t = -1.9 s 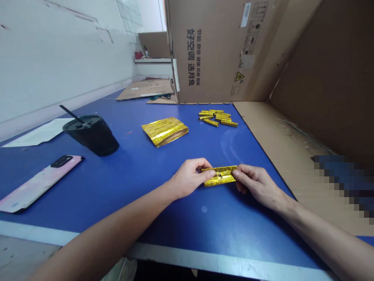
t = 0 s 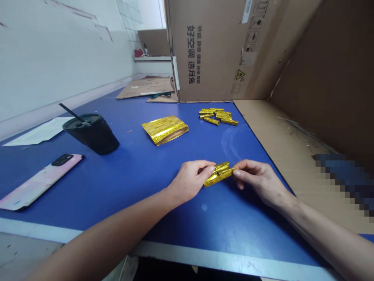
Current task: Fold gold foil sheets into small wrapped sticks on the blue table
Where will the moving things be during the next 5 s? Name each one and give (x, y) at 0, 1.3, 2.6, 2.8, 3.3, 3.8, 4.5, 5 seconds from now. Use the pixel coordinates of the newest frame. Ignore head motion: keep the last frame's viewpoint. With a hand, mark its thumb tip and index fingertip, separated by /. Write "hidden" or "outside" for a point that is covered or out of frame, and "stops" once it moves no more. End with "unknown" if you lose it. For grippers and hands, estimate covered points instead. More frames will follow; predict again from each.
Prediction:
folded gold foil strip: (219, 174) (221, 188) (224, 189) (223, 187) (224, 184) (225, 182) (220, 177) (219, 174)
left hand: (213, 167)/(219, 168) (217, 182)/(222, 182) (221, 188)/(230, 187) (223, 192)/(230, 189) (217, 190)/(228, 179) (216, 194)/(229, 169) (222, 188)/(225, 166) (222, 189)/(231, 168)
right hand: (233, 172)/(233, 174) (231, 174)/(232, 179) (228, 173)/(232, 178) (229, 173)/(233, 178) (231, 170)/(233, 176) (232, 168)/(234, 173) (226, 194)/(218, 179) (226, 190)/(215, 178)

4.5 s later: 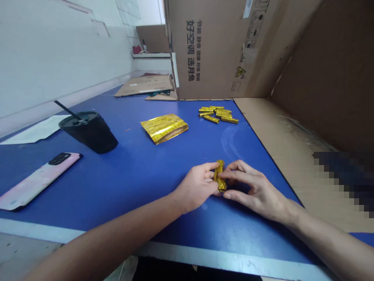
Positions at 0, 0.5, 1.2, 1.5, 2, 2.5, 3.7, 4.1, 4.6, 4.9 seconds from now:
folded gold foil strip: (220, 176) (219, 173) (223, 173) (223, 176) (220, 168) (217, 182) (221, 187) (222, 187) (223, 184) (225, 184)
left hand: (222, 187)/(225, 164) (222, 188)/(231, 167) (212, 164)/(210, 161) (219, 179)/(218, 174) (213, 168)/(213, 169) (222, 173)/(220, 173) (222, 180)/(229, 179) (216, 186)/(228, 182) (218, 188)/(228, 181) (218, 194)/(227, 173)
right hand: (227, 194)/(218, 178) (226, 189)/(215, 177) (236, 175)/(229, 170) (235, 171)/(235, 168) (234, 169)/(233, 167) (229, 176)/(228, 183) (226, 174)/(228, 184) (228, 175)/(229, 183) (226, 176)/(228, 182) (225, 176)/(229, 181)

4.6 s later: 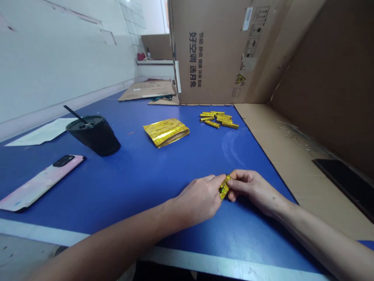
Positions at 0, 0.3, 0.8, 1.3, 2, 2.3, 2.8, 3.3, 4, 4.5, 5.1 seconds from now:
folded gold foil strip: (224, 189) (226, 189) (225, 189) (226, 189) (227, 188) (228, 192) (227, 185) (223, 180) (226, 182) (228, 180) (232, 177)
left hand: (219, 193)/(229, 186) (219, 198)/(228, 177) (216, 200)/(232, 175) (219, 202)/(234, 172) (219, 195)/(236, 175) (220, 200)/(233, 176) (219, 196)/(232, 182) (221, 190)/(230, 173) (220, 193)/(235, 180) (229, 197)/(237, 173) (227, 190)/(235, 172)
right hand: (226, 180)/(229, 187) (226, 181)/(230, 186) (229, 175)/(233, 181) (230, 172)/(229, 176) (232, 174)/(233, 178) (232, 177)/(233, 179) (232, 172)/(233, 175) (230, 176)/(229, 164) (231, 173)/(228, 166) (232, 172)/(232, 170) (238, 173)/(236, 164)

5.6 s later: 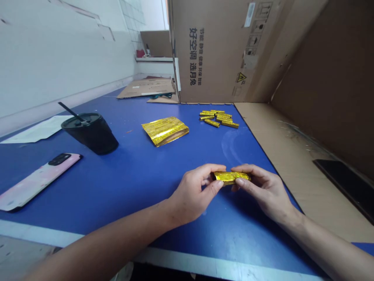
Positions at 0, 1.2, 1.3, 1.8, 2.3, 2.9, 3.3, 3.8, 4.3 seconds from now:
folded gold foil strip: (231, 178) (224, 178) (224, 178) (225, 184) (223, 169) (227, 177) (223, 189) (222, 190) (225, 190)
left hand: (222, 183)/(224, 169) (222, 180)/(220, 182) (221, 182)/(222, 183) (219, 182)/(220, 173) (214, 168)/(211, 165) (213, 183)/(220, 172) (221, 184)/(225, 185) (217, 184)/(223, 184) (220, 191)/(229, 184)
right hand: (237, 181)/(234, 173) (231, 180)/(221, 169) (229, 181)/(220, 169) (227, 186)/(217, 180) (235, 175)/(236, 176) (238, 169)/(239, 179) (233, 178)/(233, 184) (233, 182)/(233, 188) (229, 177)/(231, 182)

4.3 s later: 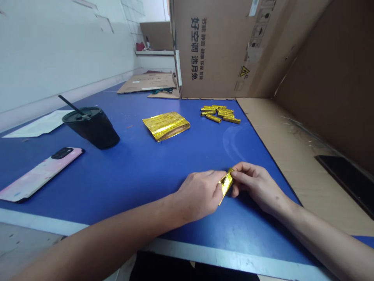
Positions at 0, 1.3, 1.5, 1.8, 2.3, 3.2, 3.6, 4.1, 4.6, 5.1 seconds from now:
folded gold foil strip: (226, 185) (230, 175) (230, 175) (232, 179) (230, 178) (229, 175) (232, 172) (229, 172) stops
left hand: (221, 185)/(230, 179) (220, 192)/(237, 186) (220, 192)/(236, 188) (218, 189)/(234, 182) (225, 184)/(229, 174) (225, 178)/(224, 168) (220, 167)/(213, 165) (218, 166)/(218, 167) (219, 167)/(214, 155) (221, 166)/(220, 163)
right hand: (230, 172)/(231, 176) (232, 169)/(231, 164) (231, 173)/(228, 164) (231, 174)/(233, 171) (233, 172)/(235, 166) (236, 172)/(231, 168) (238, 176)/(232, 167) (232, 182)/(226, 167) (231, 181)/(226, 167) (236, 177)/(227, 166)

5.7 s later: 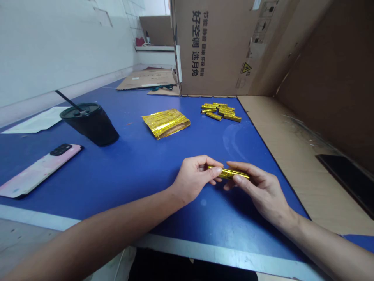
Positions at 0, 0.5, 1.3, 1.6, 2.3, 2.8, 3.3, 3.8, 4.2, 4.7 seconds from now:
folded gold foil strip: (228, 173) (227, 174) (223, 171) (223, 172) (225, 168) (223, 176) (222, 175) (221, 162) (220, 168) (223, 175)
left hand: (224, 170)/(224, 169) (222, 169)/(223, 168) (223, 171)/(224, 165) (223, 171)/(224, 168) (218, 162)/(218, 162) (223, 173)/(225, 171) (221, 169)/(222, 170) (212, 157)/(212, 159) (214, 161)/(213, 162) (216, 166)/(214, 167)
right hand: (234, 176)/(226, 165) (233, 177)/(226, 167) (233, 174)/(230, 165) (234, 174)/(230, 167) (240, 170)/(234, 164) (231, 177)/(226, 170) (232, 176)/(225, 172) (245, 162)/(237, 159) (238, 168)/(230, 165) (235, 176)/(223, 175)

